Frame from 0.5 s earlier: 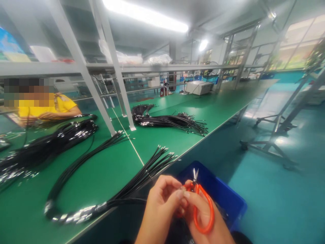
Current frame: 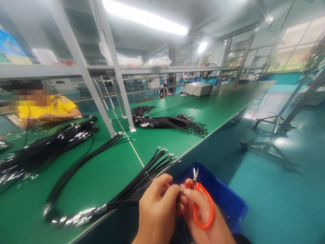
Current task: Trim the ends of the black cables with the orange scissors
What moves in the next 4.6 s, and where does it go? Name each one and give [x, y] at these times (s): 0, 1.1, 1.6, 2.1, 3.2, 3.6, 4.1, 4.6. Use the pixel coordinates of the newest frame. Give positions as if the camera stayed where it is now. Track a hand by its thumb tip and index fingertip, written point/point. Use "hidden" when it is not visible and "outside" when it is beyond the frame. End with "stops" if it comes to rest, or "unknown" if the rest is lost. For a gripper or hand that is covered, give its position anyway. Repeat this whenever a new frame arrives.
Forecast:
orange-handled scissors: [199, 199] [189, 206] [189, 211] [184, 212] [187, 210] [188, 208] [190, 207] [192, 206]
black cable: [180, 192] [175, 190] [169, 186] [172, 189] [173, 189] [175, 188] stops
left hand: [171, 189]/[176, 188] [177, 194]/[177, 200] [172, 187]/[172, 190] [175, 192]/[173, 194] [174, 189]/[175, 192] [174, 189]/[176, 192] [176, 188]/[177, 190] [177, 188]/[178, 192]
right hand: [185, 187]/[185, 186] [180, 190]/[181, 186] [178, 205]/[178, 199] [168, 207]/[169, 212] [170, 207]/[175, 216] [169, 202]/[176, 215] unknown

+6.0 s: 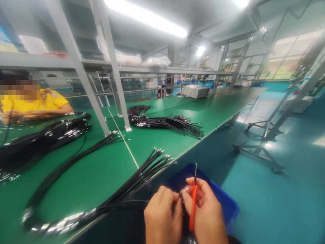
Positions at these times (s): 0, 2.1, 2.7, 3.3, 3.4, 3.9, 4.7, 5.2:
orange-handled scissors: [194, 198] hidden [191, 196] [191, 202] [192, 201] [191, 203] [191, 213] [190, 213]
black cable: [180, 194] [170, 190] [175, 198] [175, 196] [176, 197] [173, 193] [168, 192] [167, 196]
left hand: [176, 195]/[181, 203] [172, 191]/[168, 194] [177, 197]/[173, 204] [177, 196]/[171, 204] [177, 196]/[171, 204] [175, 193]/[170, 202] [169, 194]/[166, 200] [167, 199]/[165, 205]

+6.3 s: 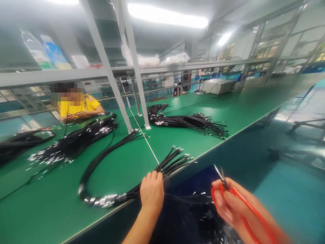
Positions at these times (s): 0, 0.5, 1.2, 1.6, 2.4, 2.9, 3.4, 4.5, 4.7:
orange-handled scissors: [234, 200] [234, 201] [225, 199] [227, 200] [219, 199] [217, 195] [217, 192] [207, 199] [204, 197]
black cable: hidden [161, 176] [201, 191] [202, 194] [198, 188] [196, 185] [195, 187] stops
left hand: [159, 179]/[163, 180] [161, 180]/[160, 181] [196, 189]/[196, 199] [199, 195]/[198, 206] [199, 182]/[196, 187] [184, 181]/[192, 182] [195, 189]/[195, 196] [196, 188]/[192, 194] [194, 188]/[193, 193]
right hand: [226, 190]/[217, 183] [216, 185]/[212, 184] [209, 182]/[216, 176] [209, 181]/[216, 178] [203, 184]/[204, 183] [202, 181]/[204, 179] [202, 175]/[204, 174] [200, 185]/[201, 180] [200, 189]/[198, 184]

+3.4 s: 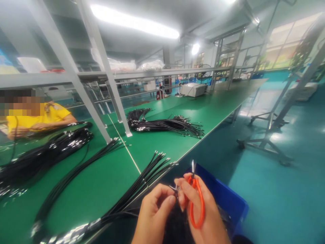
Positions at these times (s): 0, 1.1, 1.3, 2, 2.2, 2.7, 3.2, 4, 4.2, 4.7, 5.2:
orange-handled scissors: [195, 194] [187, 203] [184, 201] [182, 213] [183, 213] [186, 210] [187, 212] [199, 207] [194, 194] [191, 196] [208, 195]
left hand: [176, 194]/[176, 202] [177, 194]/[174, 200] [175, 193]/[175, 199] [170, 190]/[171, 193] [171, 191]/[172, 193] [171, 189]/[172, 192] [172, 190]/[175, 194] [174, 191]/[176, 192] [175, 194]/[179, 197] [174, 193]/[174, 195] [180, 193]/[182, 197]
right hand: [180, 180]/[183, 178] [181, 189]/[180, 184] [181, 194]/[178, 190] [165, 212]/[169, 213] [165, 210]/[170, 210] [167, 208]/[172, 212] [168, 210]/[174, 217] [185, 198]/[187, 193] [183, 185]/[187, 179] [179, 189]/[184, 181] [192, 184]/[194, 177]

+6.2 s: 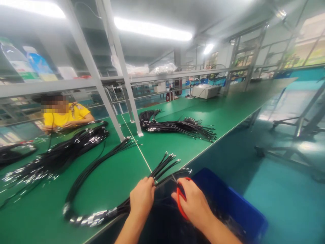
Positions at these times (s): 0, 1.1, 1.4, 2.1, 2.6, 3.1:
orange-handled scissors: [182, 195] [214, 202] [216, 200] [205, 202] [206, 197] [204, 195]
black cable: [155, 184] [192, 194] [192, 194] [187, 191] [187, 190] [180, 187]
left hand: [152, 185]/[154, 188] [190, 196]/[192, 199] [194, 197]/[193, 200] [187, 189]/[187, 197] [186, 186]/[183, 191] [175, 188]/[180, 185]
right hand: [177, 192]/[176, 185] [196, 187]/[201, 182] [196, 188]/[201, 184] [188, 187]/[193, 187] [190, 186]/[192, 183] [189, 185]/[191, 182]

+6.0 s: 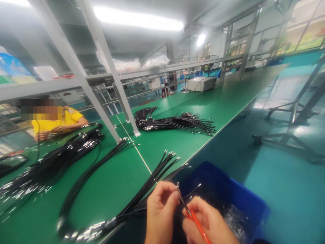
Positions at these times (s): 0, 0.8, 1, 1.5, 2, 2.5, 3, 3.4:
orange-handled scissors: [193, 215] [206, 209] [203, 195] [207, 195] [205, 208] [202, 210] [230, 198] [233, 197]
black cable: [177, 189] [183, 188] [188, 193] [188, 191] [179, 189] [179, 191] hidden hidden
left hand: [178, 191]/[176, 191] [181, 191]/[182, 191] [185, 195]/[186, 197] [186, 196]/[186, 199] [182, 191]/[179, 193] [181, 193]/[178, 195] [192, 205]/[199, 210] [157, 180]/[160, 184]
right hand: [174, 219]/[185, 217] [188, 203]/[196, 196] [189, 182]/[198, 178] [193, 181]/[201, 176] [196, 213]/[189, 202] [197, 208]/[189, 210] [218, 191]/[211, 187] [212, 179]/[213, 179]

